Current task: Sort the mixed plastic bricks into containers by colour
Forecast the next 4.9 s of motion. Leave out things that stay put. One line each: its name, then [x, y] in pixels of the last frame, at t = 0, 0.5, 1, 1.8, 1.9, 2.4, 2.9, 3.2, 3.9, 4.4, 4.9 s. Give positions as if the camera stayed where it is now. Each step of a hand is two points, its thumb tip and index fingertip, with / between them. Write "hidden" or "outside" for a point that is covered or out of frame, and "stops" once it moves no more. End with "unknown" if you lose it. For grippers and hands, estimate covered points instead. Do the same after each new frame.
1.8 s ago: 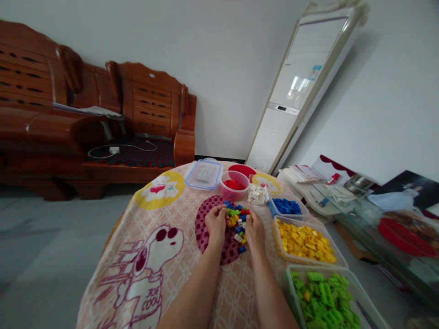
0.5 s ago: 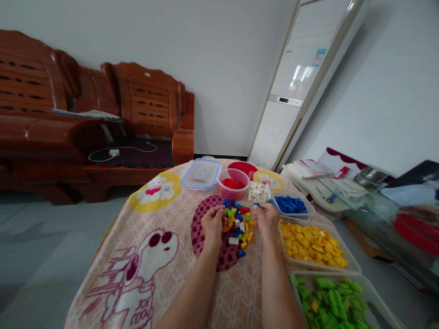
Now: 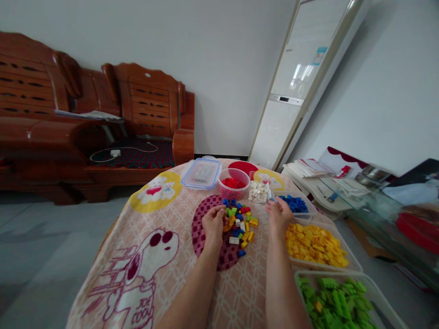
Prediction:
right hand: [272, 203]/[274, 197] [259, 205]/[256, 202] [261, 200]/[257, 197] [288, 197]/[285, 197] [289, 198]/[286, 197] [292, 198]/[290, 199] [287, 197]/[289, 197] [293, 201]/[296, 203] [304, 226]/[296, 223] [294, 206]/[289, 206] [288, 192]/[283, 190]

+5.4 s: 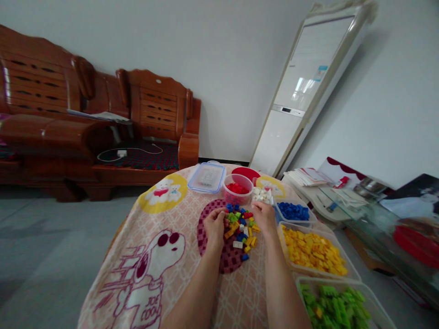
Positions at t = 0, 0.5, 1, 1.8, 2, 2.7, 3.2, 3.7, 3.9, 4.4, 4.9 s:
small blue brick: hidden hidden hidden hidden hidden hidden hidden hidden hidden [233, 211] [257, 199]
right hand: [252, 206]/[248, 206] [248, 210]/[244, 212] [284, 207]/[292, 203] [236, 213]/[232, 212] [236, 213]/[232, 211] unknown

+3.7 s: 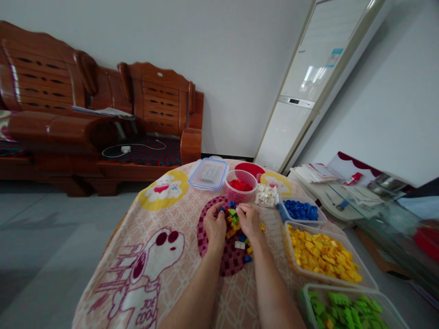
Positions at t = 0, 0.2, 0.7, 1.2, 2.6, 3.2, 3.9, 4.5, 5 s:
small blue brick: hidden hidden [235, 209] [261, 196] hidden hidden hidden hidden hidden
small blue brick: hidden hidden hidden hidden hidden [235, 215] [237, 212] [239, 209] [283, 199]
left hand: [221, 212]/[222, 204] [221, 212]/[223, 204] [222, 213]/[224, 204] [221, 214]/[223, 204] [232, 220]/[234, 215] [234, 221]/[237, 212] [239, 216]/[238, 211] [236, 208]/[240, 217] [231, 210]/[236, 207]
right hand: [238, 208]/[232, 211] [239, 209]/[233, 213] [237, 211]/[232, 216] [264, 200]/[262, 197] [258, 202]/[253, 200] [253, 203]/[249, 202] [251, 205]/[246, 205] [239, 212]/[236, 207] [280, 199]/[284, 196]

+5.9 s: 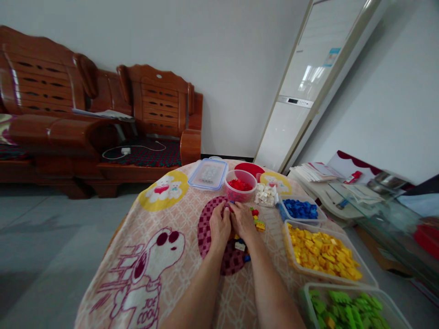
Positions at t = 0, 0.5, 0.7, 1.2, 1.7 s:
right hand: [229, 212]/[227, 204] [231, 210]/[230, 206] [243, 203]/[240, 198] [281, 201]/[282, 197] [244, 206]/[239, 204]

